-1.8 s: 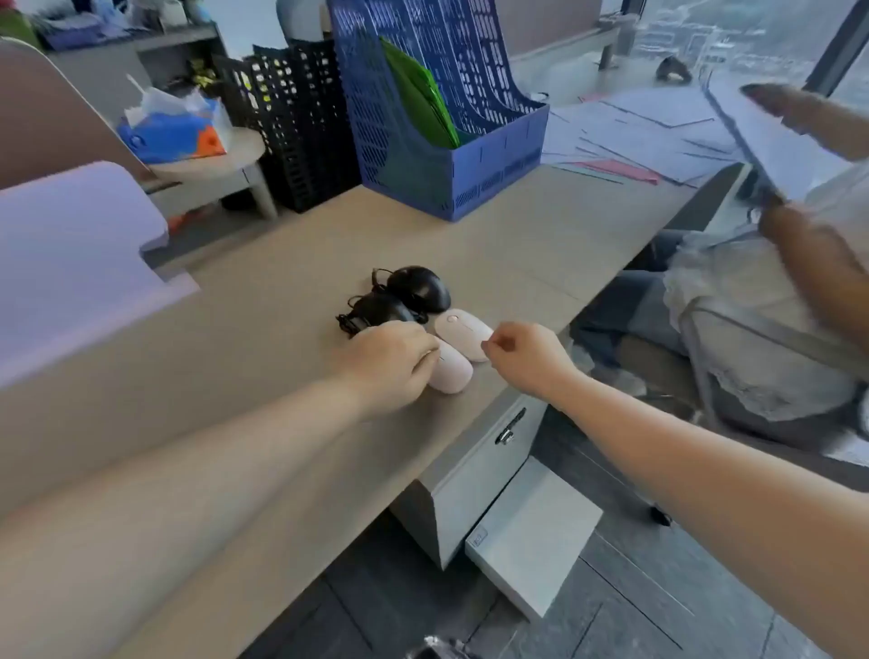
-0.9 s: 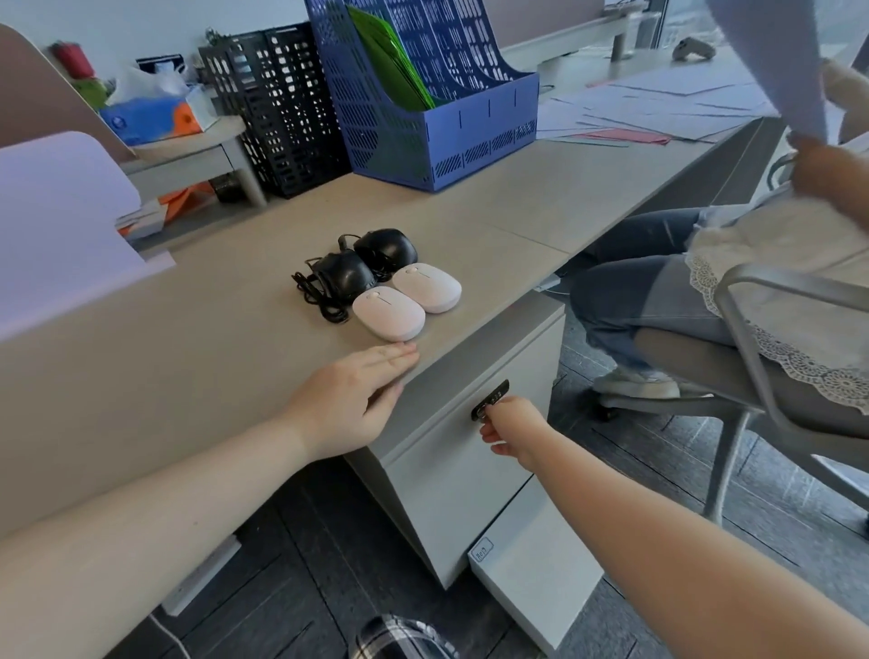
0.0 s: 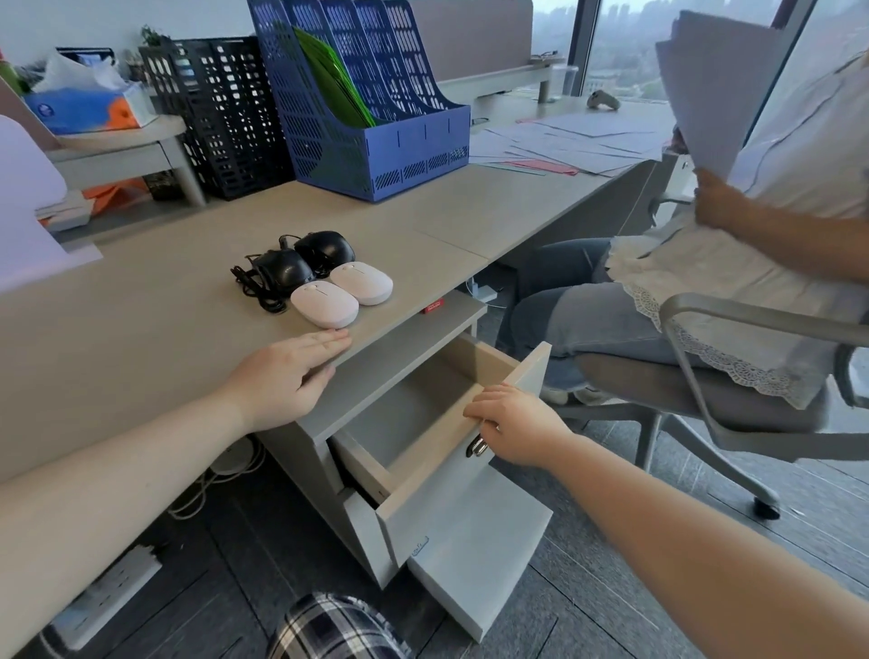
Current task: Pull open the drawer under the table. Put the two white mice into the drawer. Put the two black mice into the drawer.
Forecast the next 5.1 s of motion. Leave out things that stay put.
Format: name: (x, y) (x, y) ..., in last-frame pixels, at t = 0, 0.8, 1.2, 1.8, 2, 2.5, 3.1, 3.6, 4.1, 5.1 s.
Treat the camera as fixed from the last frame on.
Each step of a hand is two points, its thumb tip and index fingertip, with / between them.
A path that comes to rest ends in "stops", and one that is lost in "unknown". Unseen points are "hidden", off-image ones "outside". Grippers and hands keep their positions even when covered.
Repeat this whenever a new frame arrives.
gray wooden drawer: (441, 438) (484, 477) (488, 462) stops
white wireless mouse: (324, 303) (324, 303) (324, 303) (326, 301) (330, 300) (354, 311) (444, 403) (444, 447) (444, 444) (431, 440)
white wireless mouse: (361, 283) (361, 283) (361, 283) (361, 280) (356, 273) (408, 282) (486, 376) (462, 417) stops
left hand: (328, 369)/(350, 334) (335, 373)/(352, 333) (344, 369)/(355, 338) (354, 313)/(289, 278) (361, 311)/(301, 275) (390, 330)/(317, 264) (475, 422)/(416, 355) (460, 452)/(419, 409) (467, 469)/(411, 402) (313, 279)/(252, 241)
right hand: (487, 416)/(467, 418) (576, 457)/(604, 469) (565, 441)/(582, 460) (368, 284)/(374, 257) (348, 286)/(354, 250) (409, 298)/(417, 281) (489, 398)/(493, 363) (463, 432)/(468, 417) (457, 435)/(466, 403) (337, 243)/(352, 222)

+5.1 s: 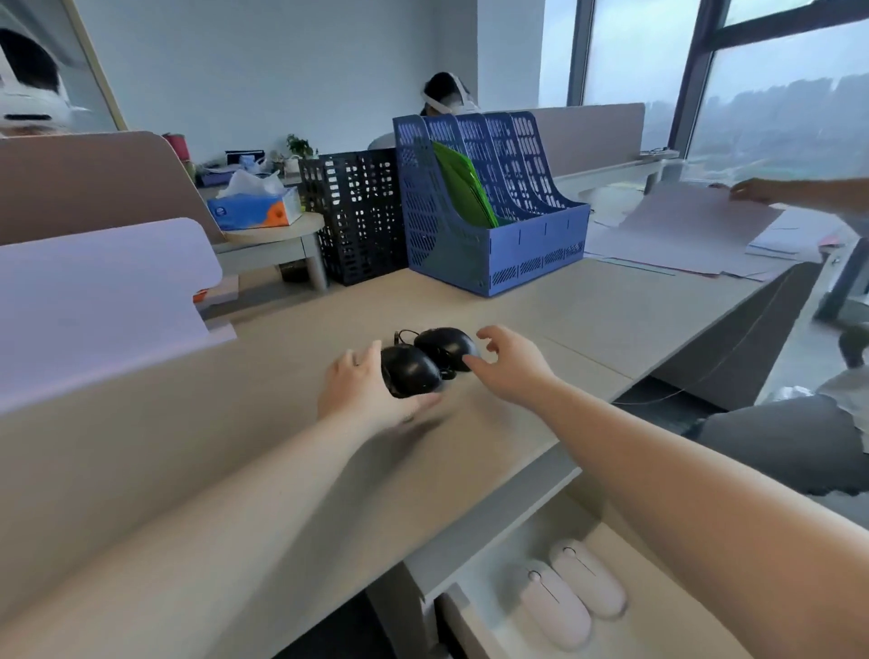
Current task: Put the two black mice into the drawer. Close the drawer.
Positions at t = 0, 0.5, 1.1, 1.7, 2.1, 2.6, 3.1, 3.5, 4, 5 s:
gray wooden drawer: (611, 605) (611, 605) (611, 605) (611, 605) (611, 605) (611, 605) (611, 605) (611, 605) (611, 605) (571, 613)
black wired mouse: (409, 371) (415, 364) (418, 371) (578, 466) (679, 645) outside outside outside outside outside
black wired mouse: (447, 348) (437, 338) (475, 337) (646, 431) (734, 617) (687, 647) (678, 652) (675, 650) outside outside
left hand: (440, 393)/(378, 343) (447, 384)/(410, 344) (450, 391)/(411, 345) (648, 521)/(557, 417) outside/(644, 585) outside/(642, 654) outside outside/(626, 644) outside/(626, 622) (470, 442)/(446, 439)
right hand: (466, 353)/(479, 329) (432, 351)/(446, 335) (469, 349)/(491, 327) (630, 454)/(653, 401) (723, 640)/(723, 581) outside/(691, 631) outside/(673, 621) outside/(667, 611) (763, 612)/(756, 606) (752, 575)/(749, 570)

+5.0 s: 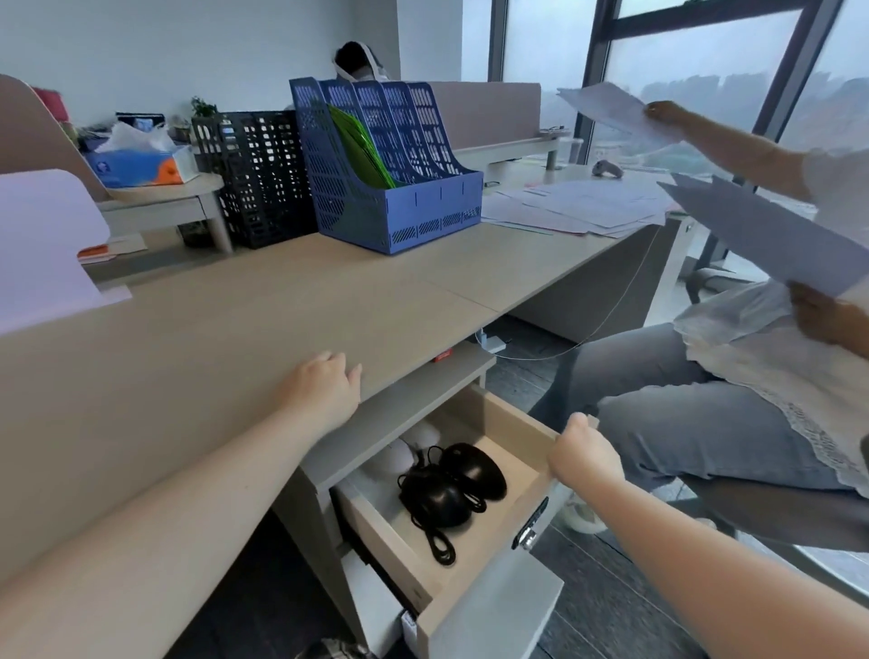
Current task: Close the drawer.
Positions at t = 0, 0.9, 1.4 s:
gray wooden drawer: (459, 510) (411, 465) (414, 458)
left hand: (355, 364)/(338, 367) (348, 343)/(345, 336) (345, 346)/(345, 338)
right hand: (570, 444)/(568, 440) (461, 418)/(452, 416) (465, 405)/(459, 409)

